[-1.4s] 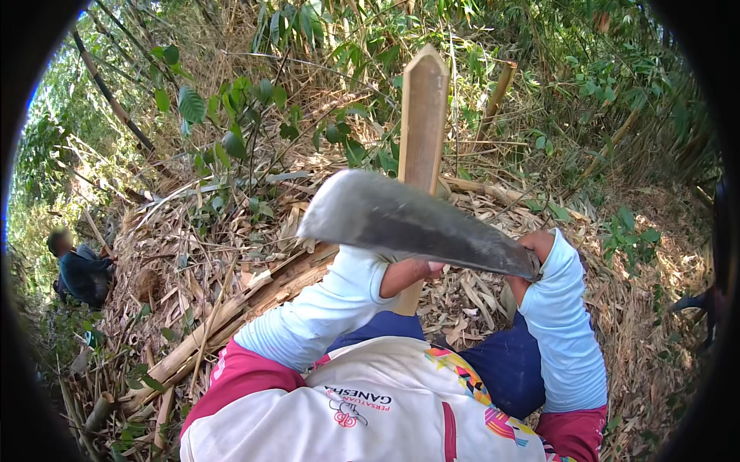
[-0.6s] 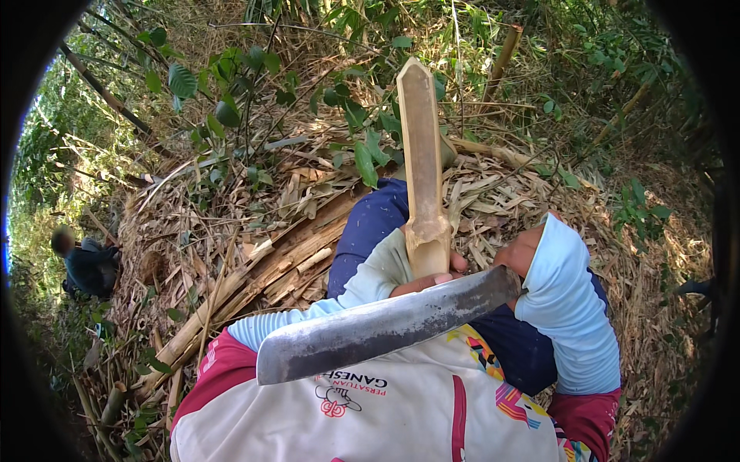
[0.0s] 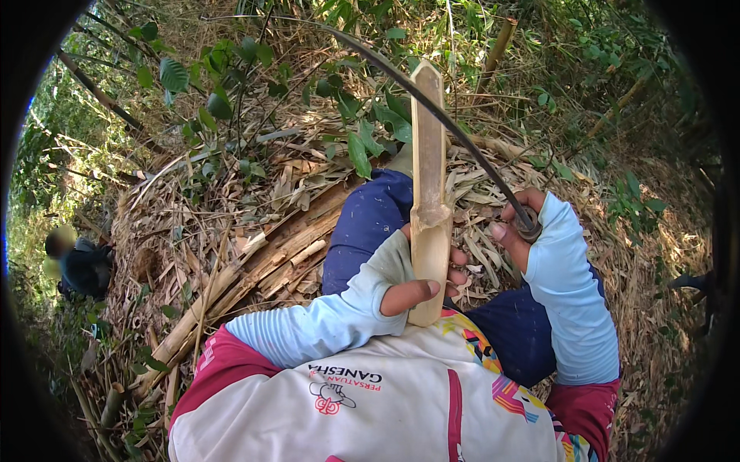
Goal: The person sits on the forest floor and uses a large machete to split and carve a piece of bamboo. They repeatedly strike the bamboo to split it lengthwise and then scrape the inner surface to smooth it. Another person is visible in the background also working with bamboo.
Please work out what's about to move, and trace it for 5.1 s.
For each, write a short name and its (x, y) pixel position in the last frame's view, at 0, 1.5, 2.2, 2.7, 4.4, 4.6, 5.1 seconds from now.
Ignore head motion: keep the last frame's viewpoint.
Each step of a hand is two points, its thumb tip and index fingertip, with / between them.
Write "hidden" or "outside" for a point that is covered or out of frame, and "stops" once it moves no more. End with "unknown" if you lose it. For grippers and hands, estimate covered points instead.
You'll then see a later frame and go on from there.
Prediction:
large machete with wooden handle: (465, 139) (411, 239) (402, 255) (402, 254) (413, 218) (395, 260) (394, 275)
carved bamboo scoop: (430, 210) (434, 206) (431, 207) (432, 207) (432, 193) (428, 196) (433, 202)
left hand: (435, 285)/(440, 229) (420, 319)/(443, 279) (432, 316)/(430, 294) (433, 318)/(431, 291) (427, 319)/(433, 251) (419, 319)/(437, 269) (417, 322)/(435, 280)
right hand: (497, 227)/(513, 219) (490, 261)/(493, 241) (482, 263)/(483, 249) (480, 262)/(487, 249) (497, 262)/(501, 235) (479, 269)/(482, 248) (480, 264)/(490, 247)

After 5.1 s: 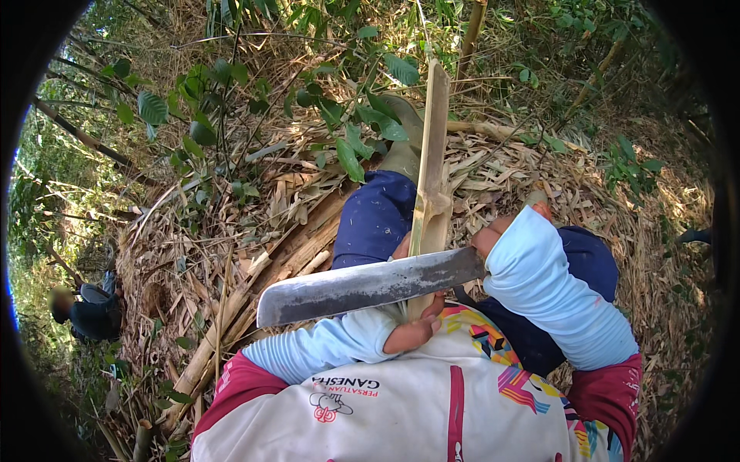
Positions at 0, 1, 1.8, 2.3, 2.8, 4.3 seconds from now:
large machete with wooden handle: (402, 280) (403, 293) (407, 275) (409, 250) (427, 178) (451, 183)
carved bamboo scoop: (431, 201) (434, 204) (432, 204) (435, 203) (435, 210) (413, 204)
left hand: (432, 324)/(443, 281) (434, 321)/(448, 257) (436, 324)/(442, 266) (434, 326)/(434, 250) (438, 326)/(430, 228) (426, 302)/(432, 265)
right hand: (487, 256)/(494, 238) (480, 269)/(486, 260) (494, 254)/(500, 239) (499, 252)/(501, 231) (517, 231)/(519, 205) (546, 186)/(552, 184)

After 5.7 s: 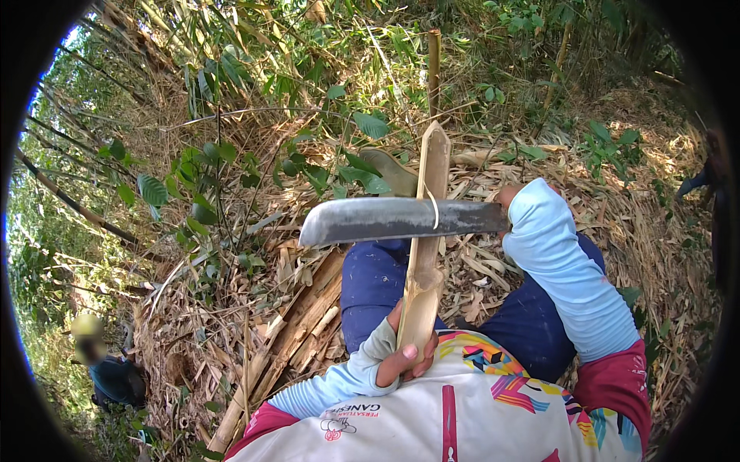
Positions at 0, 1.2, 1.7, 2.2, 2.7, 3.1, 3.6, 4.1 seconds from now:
large machete with wooden handle: (428, 217) (519, 150) (410, 266) (400, 322) (397, 339) (397, 324) (399, 331) (397, 321)
carved bamboo scoop: (423, 266) (395, 257) (384, 246) (387, 238) (382, 235) (391, 237) (394, 236) (398, 235)
left hand: (420, 346)/(427, 292) (366, 322)/(419, 318) (365, 300)/(416, 303) (362, 281)/(425, 295) (361, 281)/(401, 272) (365, 282)/(420, 284) (365, 288)/(422, 294) (364, 296)/(425, 296)
right hand: (506, 230)/(507, 205) (506, 183)/(503, 167) (487, 257)/(474, 230) (465, 286)/(464, 276) (463, 296)/(465, 289) (463, 288)/(466, 281) (470, 286)/(473, 278) (473, 279)/(475, 269)

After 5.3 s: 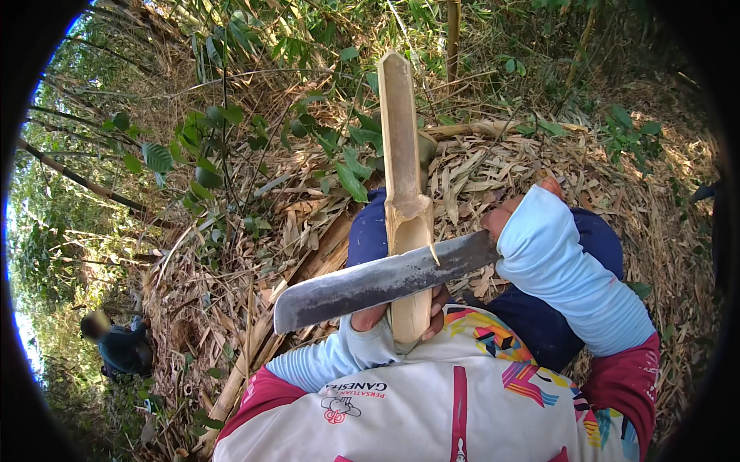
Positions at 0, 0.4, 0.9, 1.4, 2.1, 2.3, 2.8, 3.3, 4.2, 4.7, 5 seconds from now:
large machete with wooden handle: (410, 271) (409, 298) (410, 274) (406, 290) (410, 301) (408, 297) (418, 265) (453, 136) (456, 150) (440, 213) (431, 260)
carved bamboo scoop: (407, 206) (404, 205) (408, 206) (410, 206) (399, 194) (407, 195) (424, 203) (411, 195) (381, 181) (388, 178) (391, 181)
left hand: (355, 299)/(427, 272) (384, 279)/(433, 275) (373, 274)/(435, 263) (378, 276)/(434, 277) (365, 260)/(429, 256) (374, 275)/(443, 264) (391, 276)/(446, 280) (380, 264)/(426, 248) (360, 254)/(401, 225) (365, 254)/(415, 231) (351, 268)/(429, 250)
right hand: (491, 244)/(497, 236) (489, 235)/(507, 226) (488, 240)/(501, 224) (491, 232)/(498, 223) (482, 258)/(492, 254) (481, 255)/(496, 251) (505, 240)/(511, 225) (523, 196)/(533, 178) (520, 202)/(531, 189) (519, 232)/(518, 209) (514, 246)/(510, 223)

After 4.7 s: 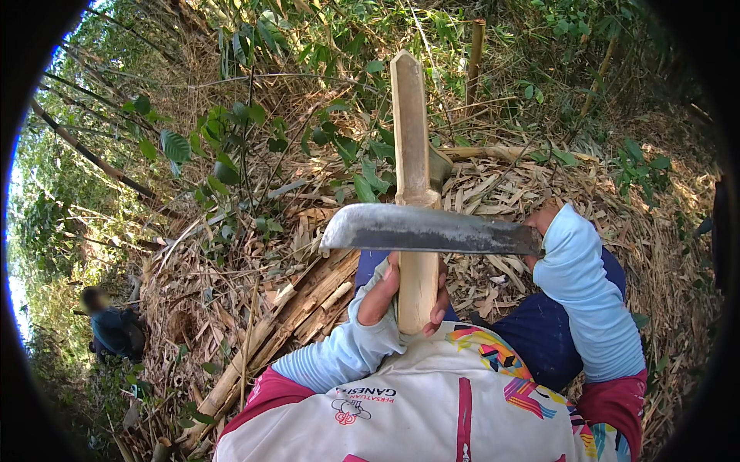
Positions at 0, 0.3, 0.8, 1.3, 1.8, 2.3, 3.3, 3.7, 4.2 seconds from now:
large machete with wooden handle: (457, 233) (445, 277) (455, 252) (450, 251) (449, 255) (443, 251) (439, 268) (528, 126) (502, 112)
carved bamboo scoop: (416, 195) (419, 199) (432, 210) (435, 213) (436, 209) (427, 210) (416, 208) (394, 191) (434, 201)
left hand: (388, 265)/(435, 248) (375, 278)/(447, 267) (393, 276)/(450, 286) (397, 290)/(448, 290) (401, 282)/(450, 291) (393, 287)/(443, 287) (380, 281)/(437, 279) (379, 266)/(431, 264) (445, 282)/(437, 226)
right hand: (529, 257)/(530, 234) (524, 270)/(522, 247) (534, 249)/(536, 235) (528, 253)/(532, 238) (527, 248)/(534, 242) (528, 244)/(536, 236) (528, 256)/(532, 240) (511, 223)/(522, 214) (466, 224)/(476, 196)

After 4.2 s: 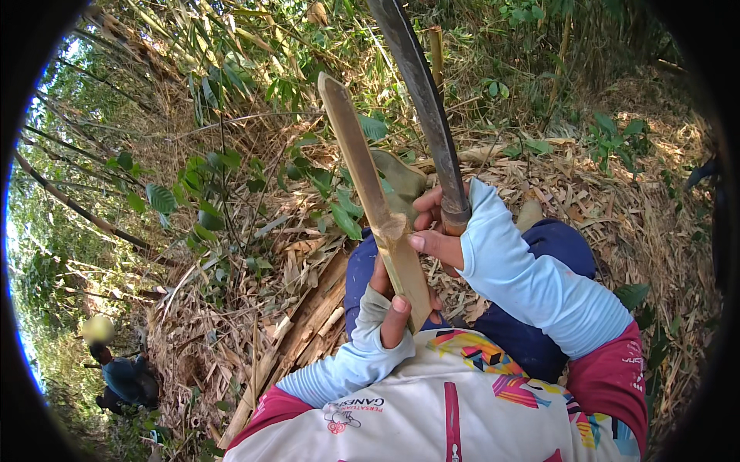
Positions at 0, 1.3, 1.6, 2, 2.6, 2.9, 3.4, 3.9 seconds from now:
large machete with wooden handle: (435, 125) (439, 178) (435, 188) (486, 167) (499, 131) (523, 115) (434, 266) (426, 332)
carved bamboo scoop: (386, 223) (305, 237) (303, 261) (335, 280) (424, 320) (405, 300) (335, 302) (342, 317)
left hand: (404, 297)/(398, 245) (356, 298)/(365, 247) (370, 300)/(359, 247) (371, 310)/(331, 234) (402, 355)/(427, 302) (424, 324)/(421, 283) (357, 326)/(350, 267) (348, 360)/(350, 279)
right hand: (416, 239)/(424, 211) (430, 302)/(443, 228) (428, 297)/(436, 235) (466, 245)/(473, 195) (479, 206)/(480, 140) (495, 194)/(510, 128) (518, 308)/(498, 267) (520, 305)/(484, 274)

